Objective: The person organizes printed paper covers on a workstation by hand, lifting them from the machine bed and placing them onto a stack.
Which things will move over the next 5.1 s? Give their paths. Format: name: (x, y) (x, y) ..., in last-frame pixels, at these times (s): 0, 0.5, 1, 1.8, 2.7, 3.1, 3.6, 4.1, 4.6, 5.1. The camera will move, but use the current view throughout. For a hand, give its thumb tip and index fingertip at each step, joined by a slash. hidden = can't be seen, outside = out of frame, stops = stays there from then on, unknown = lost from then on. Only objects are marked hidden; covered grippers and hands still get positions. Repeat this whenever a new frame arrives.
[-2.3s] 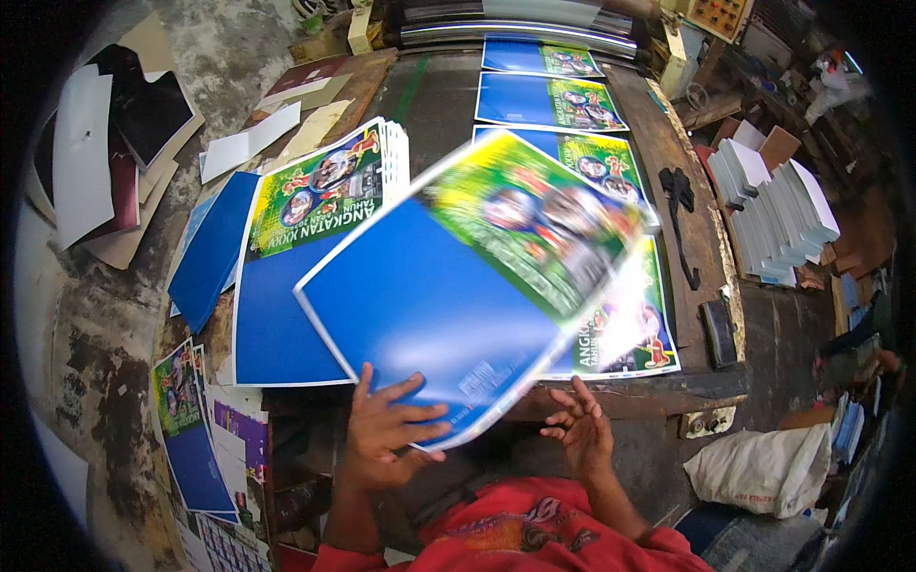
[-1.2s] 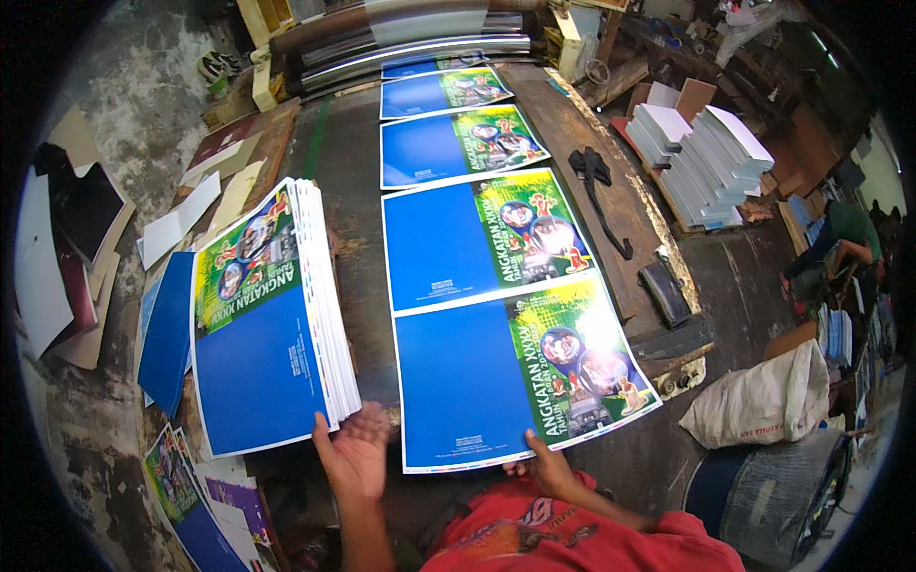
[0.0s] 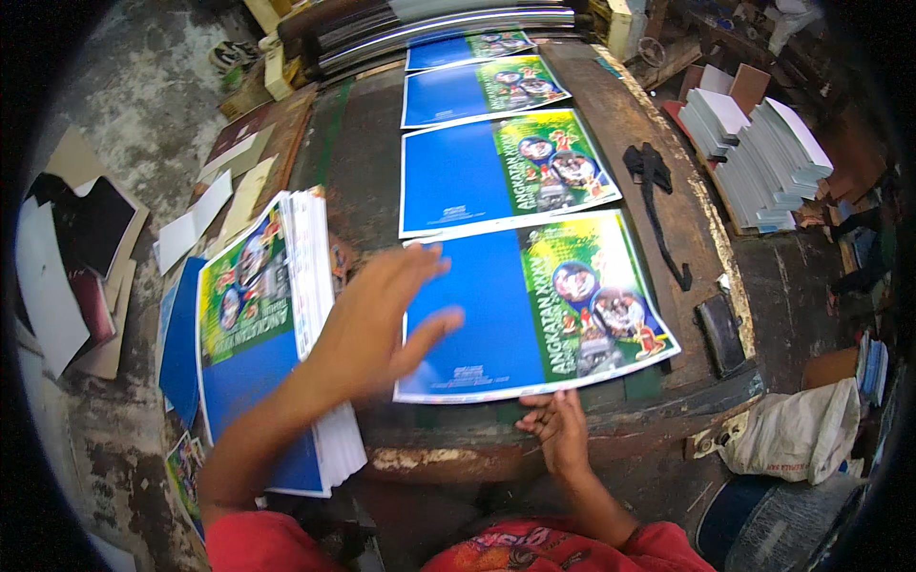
blue and green printed cover: (530, 307) (481, 205) stops
blue and green printed cover: (255, 336) (255, 336) (299, 337) (539, 337) (503, 309) stops
blue and green printed cover: hidden hidden hidden (262, 382) (519, 429) (530, 446) (528, 406) (577, 272) stops
blue and green printed cover: hidden hidden hidden hidden (263, 433) (263, 433) (279, 468) (450, 516) (550, 506) (560, 469)
left hand: (442, 324)/(427, 269) (343, 495)/(312, 459) (310, 499)/(310, 471) (338, 499)/(324, 473) (369, 509)/(337, 481) (362, 521)/(330, 495) (306, 535)/(316, 513) outside/(437, 571) (466, 444)/(432, 427) (477, 387)/(429, 367)

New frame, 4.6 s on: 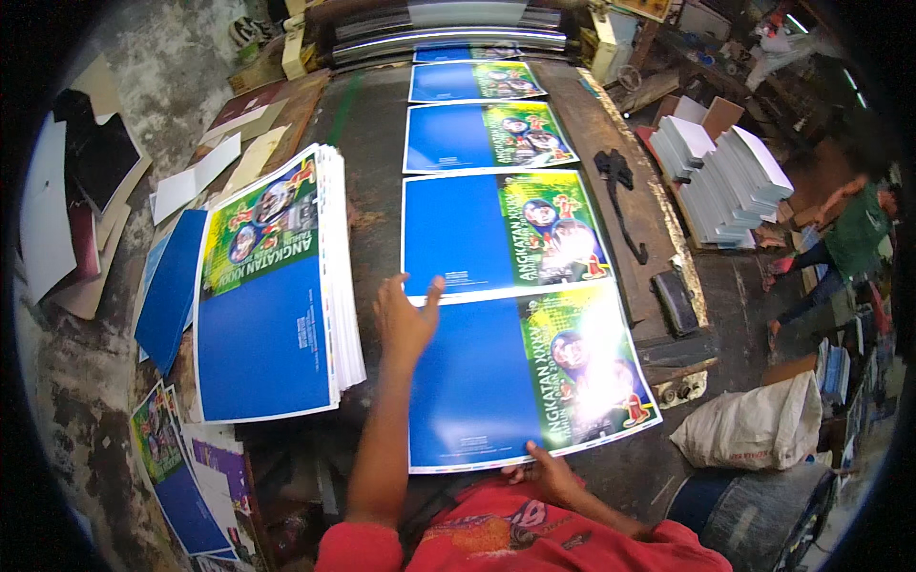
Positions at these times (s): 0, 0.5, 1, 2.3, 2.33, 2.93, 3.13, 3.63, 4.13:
blue and green printed cover: (527, 375) (534, 330) (533, 293) (542, 228) (542, 228) (521, 187) (558, 173) stops
blue and green printed cover: (262, 286) (262, 286) (262, 286) (262, 286) (262, 286) (521, 308) (539, 281) (590, 140) (590, 140)
left hand: (437, 286)/(402, 280) (452, 231)/(410, 216) (376, 418)/(329, 372) (433, 302)/(401, 263) (443, 275)/(412, 244) (438, 186)/(404, 190) (463, 178)/(437, 163) (400, 429)/(347, 381) (268, 408)/(280, 388)
right hand: (531, 441)/(514, 447) (531, 402)/(509, 408) (536, 384)/(542, 363) (527, 432)/(510, 441) (527, 430)/(509, 439) (526, 379)/(502, 385) (530, 369)/(517, 357) (559, 338)/(559, 350) (575, 325)/(581, 339)

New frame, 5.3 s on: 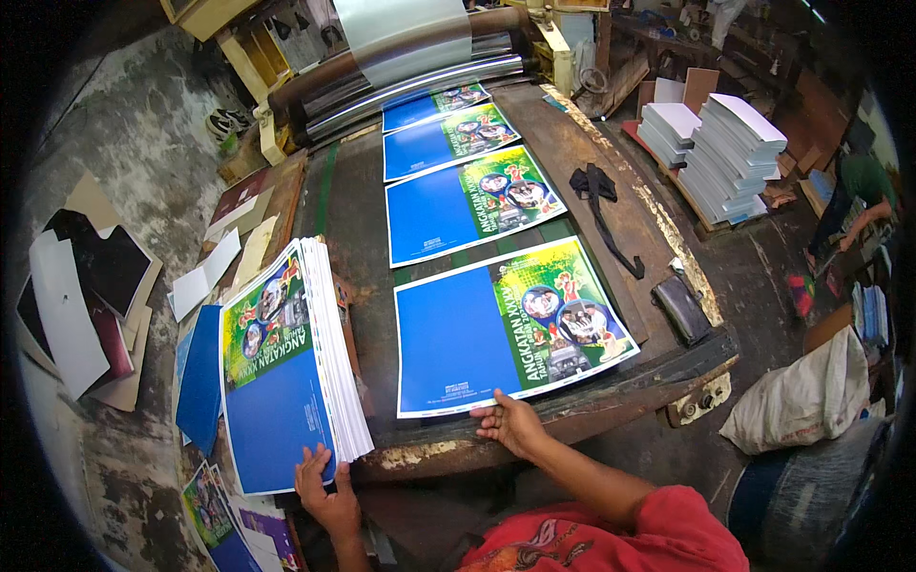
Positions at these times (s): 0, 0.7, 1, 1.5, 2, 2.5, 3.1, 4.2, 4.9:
blue and green printed cover: (508, 326) (474, 181) stops
blue and green printed cover: (272, 372) (391, 337) (499, 361) (511, 344) (499, 300) (469, 155) stops
blue and green printed cover: hidden (259, 358) (259, 358) (266, 365) (251, 365) (477, 362) (538, 368) (503, 253) (503, 253)
blue and green printed cover: hidden hidden hidden hidden hidden (268, 363) (268, 363) (268, 363) (291, 370)
left hand: (329, 464)/(328, 455) (403, 495)/(392, 478) (357, 467)/(324, 440) (337, 471)/(326, 458) (270, 468)/(279, 458) (383, 486)/(373, 459) (317, 468)/(310, 455) (315, 496)/(294, 482) (331, 473)/(327, 466)
right hand: (498, 390)/(481, 403) (490, 383)/(463, 392) (506, 426)/(496, 433) (522, 404)/(497, 420) (515, 369)/(499, 373) (504, 422)/(496, 433) (513, 452)/(492, 462) (609, 468)/(608, 475) (579, 468)/(591, 473)

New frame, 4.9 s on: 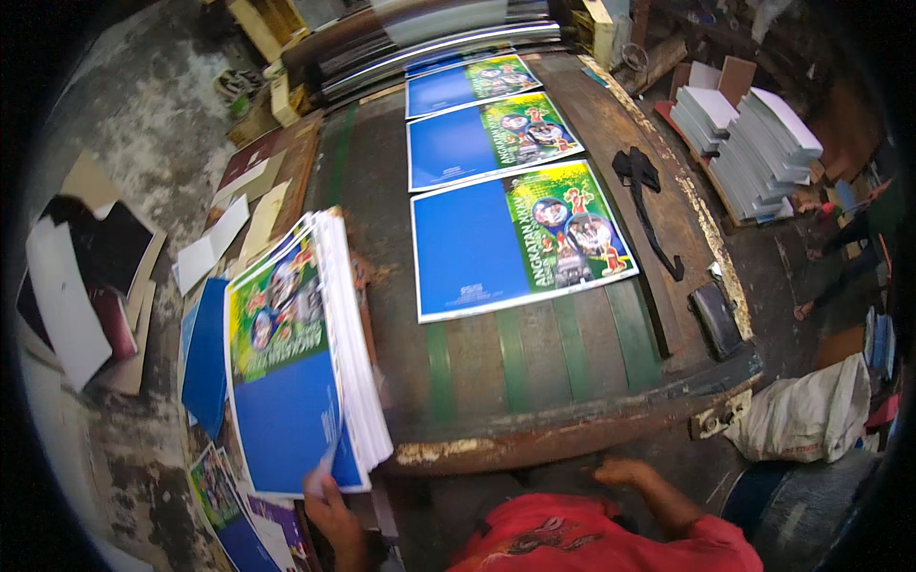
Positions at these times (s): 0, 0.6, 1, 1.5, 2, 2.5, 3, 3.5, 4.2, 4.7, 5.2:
blue and green printed cover: (515, 239) (515, 239) (510, 182) (502, 174) stops
blue and green printed cover: (283, 365) (477, 336) (544, 318) (543, 282) stops
blue and green printed cover: hidden (292, 364) (292, 364) (292, 364) (313, 385) (361, 397) (514, 350) (549, 334) (523, 243) (411, 313) (411, 313)
blue and green printed cover: hidden hidden hidden hidden hidden (303, 361) (303, 361) (303, 361) (300, 380) (336, 391) (538, 324)
blue and green printed cover: hidden hidden hidden hidden hidden hidden hidden hidden hidden (255, 415) (304, 393)
left hand: (325, 476)/(322, 465) (432, 458)/(423, 416) (448, 213)/(415, 222) (436, 296)/(407, 240) (383, 492)/(361, 464) (403, 490)/(404, 479) (439, 391)/(451, 383) (425, 390)/(449, 381) (382, 476)/(368, 453) (405, 473)/(399, 456) (401, 471)/(384, 455)
right hand: (579, 476)/(591, 478) (510, 375)/(507, 387) (541, 374)/(527, 379) (563, 355)/(557, 345) outside (654, 556)/(656, 555) (675, 501)/(674, 496) (569, 450)/(546, 434) (529, 258)/(519, 267) (512, 307)/(487, 325) (534, 342)/(520, 353)

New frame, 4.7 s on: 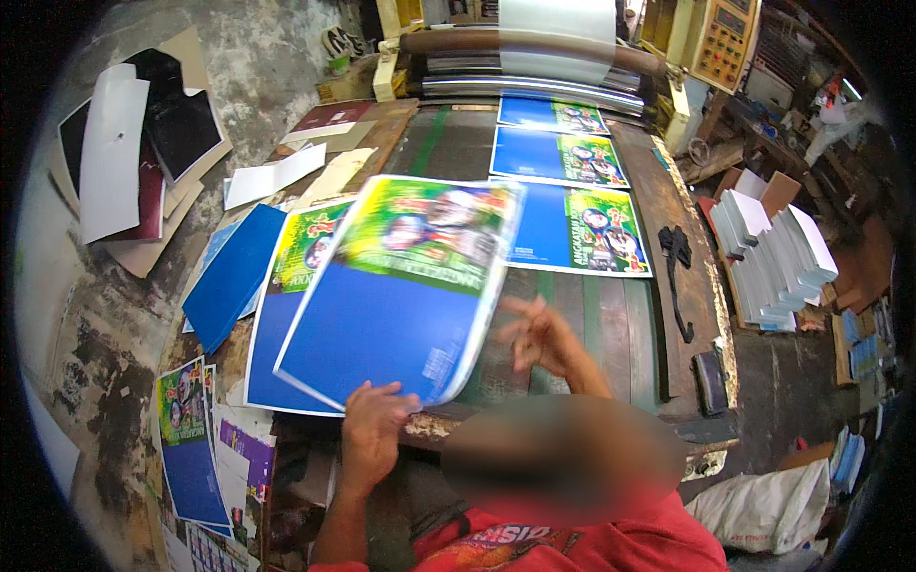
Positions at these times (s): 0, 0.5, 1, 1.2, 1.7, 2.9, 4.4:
blue and green printed cover: (401, 286) (569, 313) (585, 249) stops
blue and green printed cover: (279, 300) (336, 304) (359, 303) (493, 347) (577, 395) (571, 144) (571, 144)
blue and green printed cover: hidden hidden hidden hidden (552, 401) (562, 433) (559, 307)
left hand: (403, 414)/(399, 399) (387, 422)/(379, 398) (377, 420)/(376, 411) (444, 462)/(448, 448) (457, 422)/(475, 417) (394, 425)/(370, 394) (346, 379)/(355, 387)
right hand: (542, 304)/(511, 318) (540, 356)/(524, 362) (561, 336)/(535, 339) (563, 393)/(537, 404) (544, 456)/(530, 456) (560, 492)/(533, 502) (571, 369)/(561, 370)

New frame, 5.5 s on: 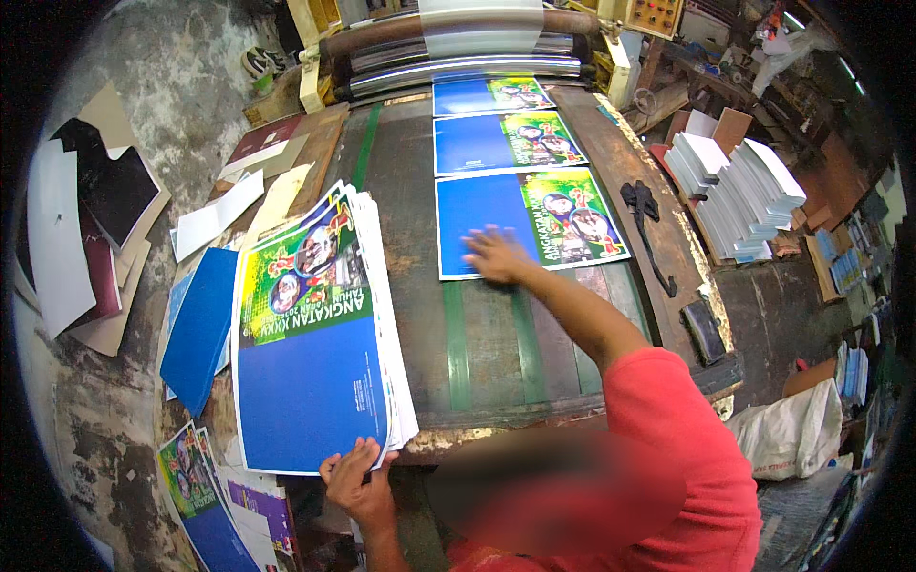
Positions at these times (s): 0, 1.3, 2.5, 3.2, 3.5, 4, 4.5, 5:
blue and green printed cover: (527, 222) (552, 154) stops
blue and green printed cover: (305, 336) (537, 248) (532, 175) stops
blue and green printed cover: hidden (298, 337) (545, 302) (536, 234) stops
blue and green printed cover: hidden hidden (302, 337) (526, 352) (561, 384) (550, 336) stops
blue and green printed cover: hidden hidden hidden (306, 358) (306, 358) (330, 353) (326, 354) (296, 334)
left hand: (377, 454)/(373, 445) (312, 446)/(328, 435) (366, 449)/(368, 435) (460, 506)/(441, 469) (388, 459)/(378, 443) (368, 467)/(356, 446) (381, 467)/(370, 451) (310, 465)/(314, 455)
right hand: (470, 259)/(470, 235) (536, 286)/(518, 297) (545, 365)/(529, 367) (556, 420)/(541, 427) (553, 445)/(531, 456) (603, 428)/(596, 416) (717, 422)/(724, 420) (652, 405)/(653, 390)

